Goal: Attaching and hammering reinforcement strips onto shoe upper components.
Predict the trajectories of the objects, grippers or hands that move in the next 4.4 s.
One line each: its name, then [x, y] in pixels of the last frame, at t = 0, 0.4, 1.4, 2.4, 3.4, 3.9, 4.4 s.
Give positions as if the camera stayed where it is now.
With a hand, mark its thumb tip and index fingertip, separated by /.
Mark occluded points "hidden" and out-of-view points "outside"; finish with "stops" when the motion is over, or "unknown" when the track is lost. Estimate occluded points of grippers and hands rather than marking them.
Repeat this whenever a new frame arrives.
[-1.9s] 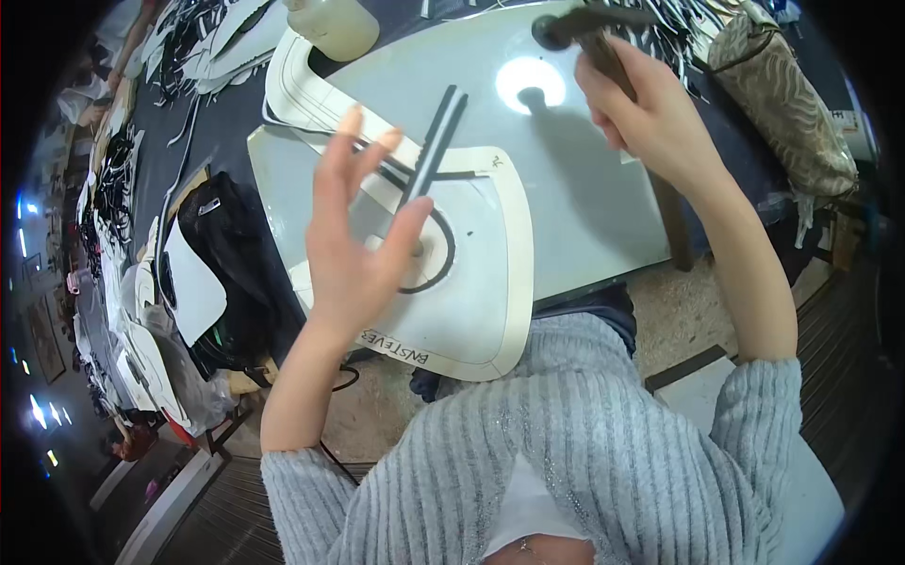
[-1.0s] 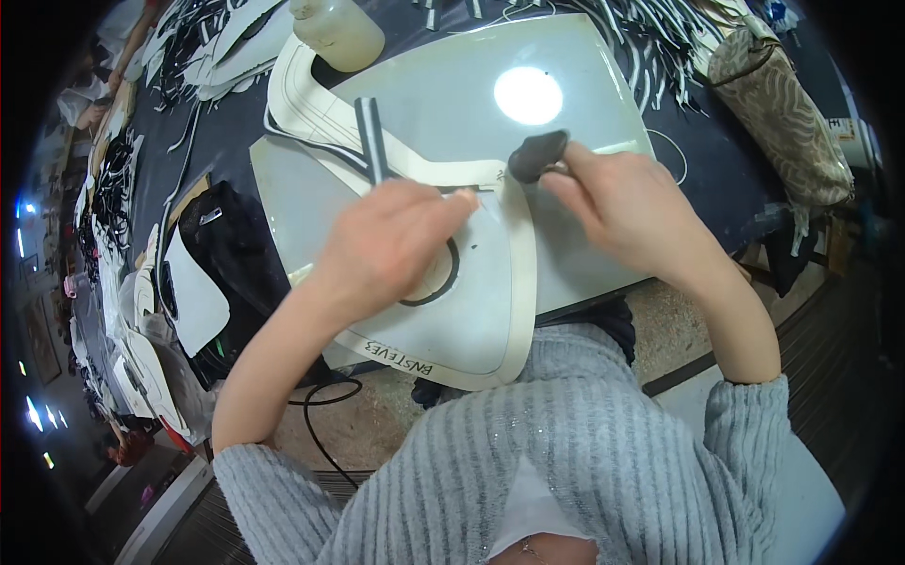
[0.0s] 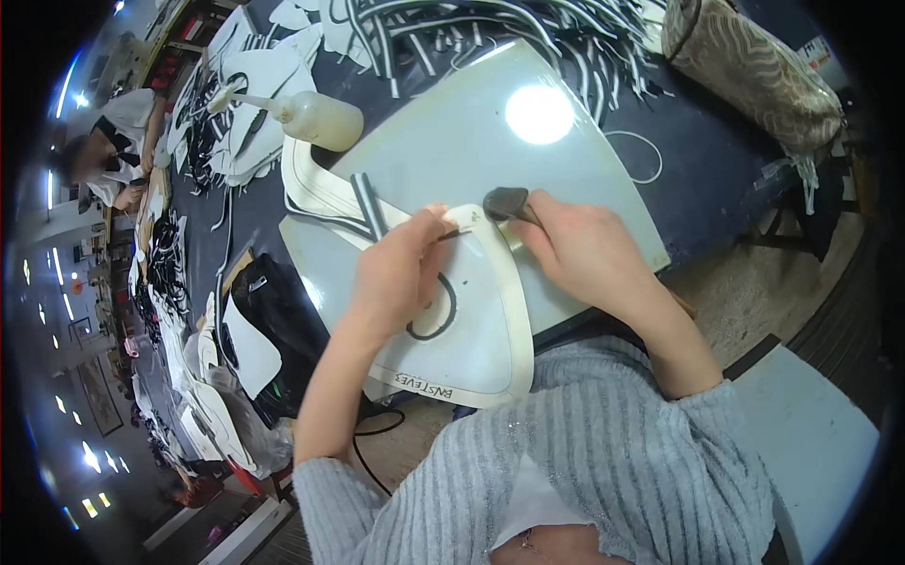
wooden-handled hammer: [534, 216] [526, 209] [479, 213] [503, 163] [521, 228] [523, 226] [638, 245]
cream cardboard shoe template: [512, 290] [512, 290] [512, 290] [512, 290] [512, 290] [512, 290] [573, 267]
grey shoe upper with striped trim: [478, 311] [481, 313] [485, 319] [488, 315] [484, 311] [482, 310] [545, 297]
left hand: [446, 244]/[438, 204] [457, 244]/[479, 209] [456, 269]/[451, 243] [459, 268]/[481, 228] [428, 241]/[424, 202] [435, 235]/[436, 209] [449, 220]/[451, 185]
right hand: [517, 223]/[544, 224] [515, 222]/[542, 223] [489, 236]/[493, 226] [499, 187]/[525, 185] [509, 242]/[544, 237] [509, 242]/[544, 237] [603, 240]/[620, 250]

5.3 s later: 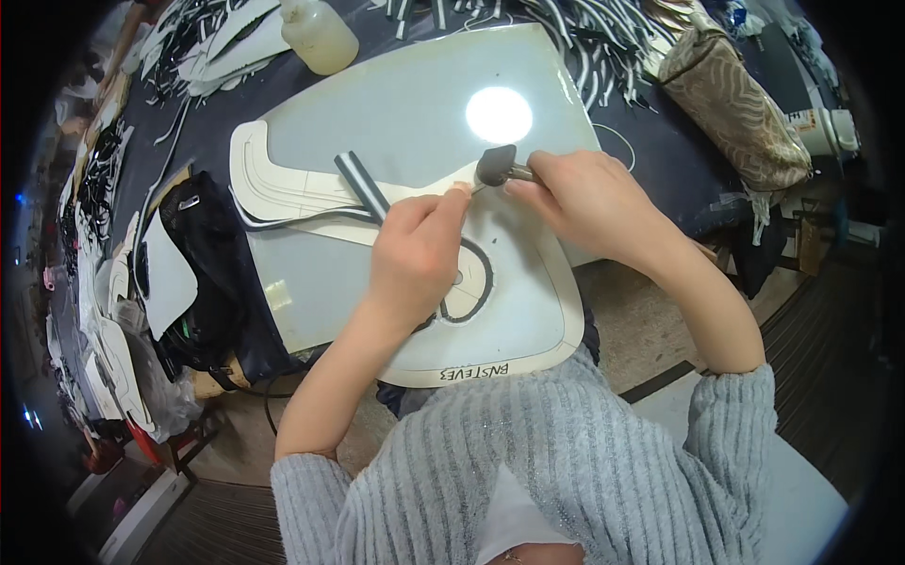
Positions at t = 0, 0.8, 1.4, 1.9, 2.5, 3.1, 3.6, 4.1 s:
wooden-handled hammer: [529, 175] [523, 191] [511, 193] [524, 174] [530, 149] [553, 61] [554, 104] [554, 104]
translucent glue squeeze bottle: [321, 37] [321, 37] [321, 37] [321, 37] [321, 37] [321, 37] [315, 34] [545, 161]
lumpy whitish nozzle cap: hidden hidden hidden hidden hidden hidden outside [333, 62]
left hand: [453, 216]/[465, 188] [451, 218]/[448, 206] [454, 229]/[459, 206] [449, 218]/[451, 205] [449, 215]/[427, 179] [392, 182]/[360, 148] [347, 31]/[284, 16] [555, 199]/[477, 80]
right hand: [510, 187]/[554, 192] [511, 203]/[549, 203] [497, 195]/[538, 197] [515, 194]/[553, 189] [509, 161]/[554, 174] [552, 85]/[561, 52] [510, 246]/[492, 197] [595, 194]/[571, 128]

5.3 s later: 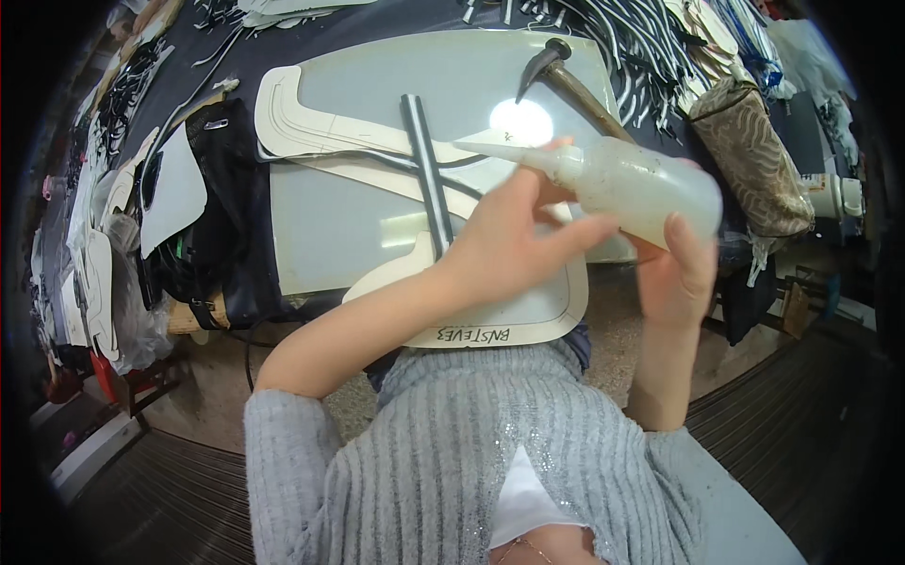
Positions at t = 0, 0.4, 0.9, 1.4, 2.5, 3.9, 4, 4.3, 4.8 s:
translucent glue squeeze bottle: [639, 191] [737, 166] [711, 203] [617, 216] [592, 223] [689, 208] [678, 212] [672, 209] [680, 211]
cream cardboard shoe template: [575, 268] [568, 182] [568, 184] [541, 143] [541, 143] [562, 177] [562, 176] [547, 164] [547, 164]
grey shoe upper with striped trim: [537, 299] [536, 197] [537, 232] [541, 236] [533, 236] [542, 236] [542, 234] [533, 228] [533, 228]
left hand: [606, 232]/[576, 140] [517, 321]/[557, 240] [481, 263]/[484, 191] [483, 260]/[483, 182] [478, 255]/[471, 190] [459, 288]/[462, 225] [456, 278]/[459, 214] [375, 197]/[367, 154] [382, 241]/[370, 200]
right hand: [675, 215]/[677, 159] [729, 187]/[792, 152] [722, 215]/[758, 193] [597, 233]/[674, 205] [562, 261]/[644, 227] [713, 219]/[702, 191] [705, 221]/[690, 193] stops

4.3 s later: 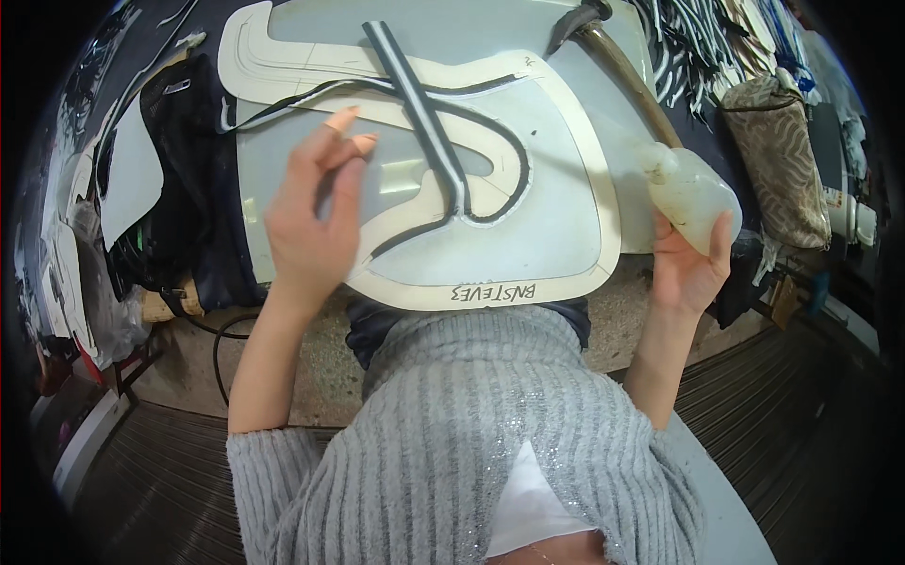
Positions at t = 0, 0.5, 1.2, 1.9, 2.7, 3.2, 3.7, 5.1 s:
translucent glue squeeze bottle: [693, 196] [701, 201] [689, 204] [561, 213] [518, 141] outside outside outside
cream cardboard shoe template: [588, 148] [588, 148] [588, 148] [588, 148] [588, 148] [588, 148] [588, 148] [528, 107]
grey shoe upper with striped trim: [554, 219] [554, 219] [545, 217] [496, 249] [518, 260] [518, 260] [499, 224] [48, 293]
left hand: [359, 168]/[348, 116] [367, 222]/[352, 174] [400, 264]/[395, 227] [390, 263]/[396, 225] [560, 210]/[541, 57] outside [402, 209]/[373, 115] unknown
right hand: [727, 215]/[706, 179] [731, 222]/[712, 183] [722, 222]/[703, 182] [544, 235]/[639, 178] [604, 171]/[551, 142] [601, 182]/[604, 141] [527, 193]/[556, 141] [532, 176]/[550, 135]

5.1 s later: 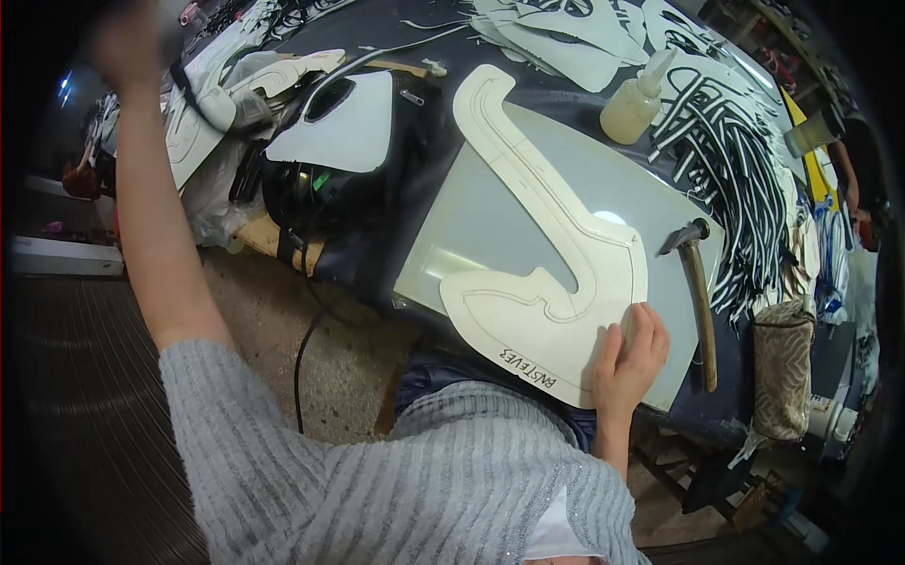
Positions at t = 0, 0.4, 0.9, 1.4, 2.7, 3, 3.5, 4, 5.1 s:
cream cardboard shoe template: [636, 282] [644, 289] [642, 319] [635, 337] stops
grey shoe upper with striped trim: [191, 120] [212, 120] hidden hidden hidden hidden hidden hidden hidden
grey shoe upper with striped trim: hidden hidden [697, 90] [680, 79] [649, 356] [646, 370] [648, 385] [649, 376] [617, 319]
right hand: [614, 328]/[637, 306] [617, 334]/[643, 313] [737, 285]/[756, 267] [693, 112]/[690, 88] [711, 319]/[680, 316] [689, 328]/[675, 321] [679, 326]/[668, 333] [688, 328]/[675, 332] [618, 205]/[624, 206]

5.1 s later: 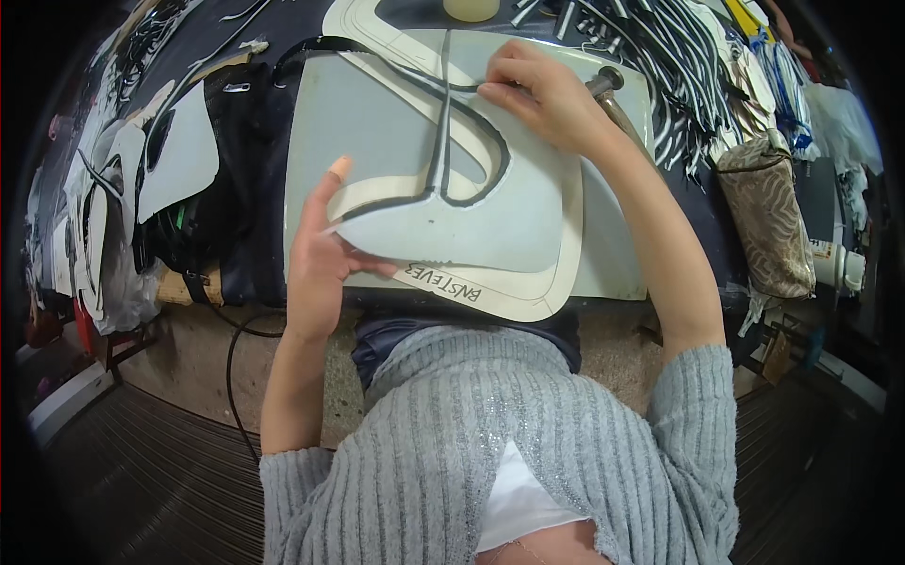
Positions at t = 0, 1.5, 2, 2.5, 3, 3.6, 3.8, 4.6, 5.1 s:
cream cardboard shoe template: [571, 205] [571, 205] [571, 205] [571, 205] [571, 205] [571, 205] [564, 236] [551, 291] [548, 293]
grey shoe upper with striped trim: [520, 219] [512, 255] [509, 255] [510, 254] [512, 251] [536, 258] [524, 268] stops
left hand: [351, 218]/[347, 163] [377, 251]/[319, 172] [424, 284]/[387, 249] [415, 270]/[369, 230] [417, 272]/[365, 226] [491, 286]/[515, 236] [481, 294]/[505, 242] [497, 262]/[518, 208] [509, 287]/[540, 211]
right hand: [485, 87]/[495, 85] [510, 165]/[517, 137] [518, 159]/[528, 131] [519, 163]/[528, 133] [520, 161]/[527, 132] [515, 166]/[517, 133] [566, 177]/[564, 137] [550, 235]/[554, 202] [563, 205]/[571, 172]

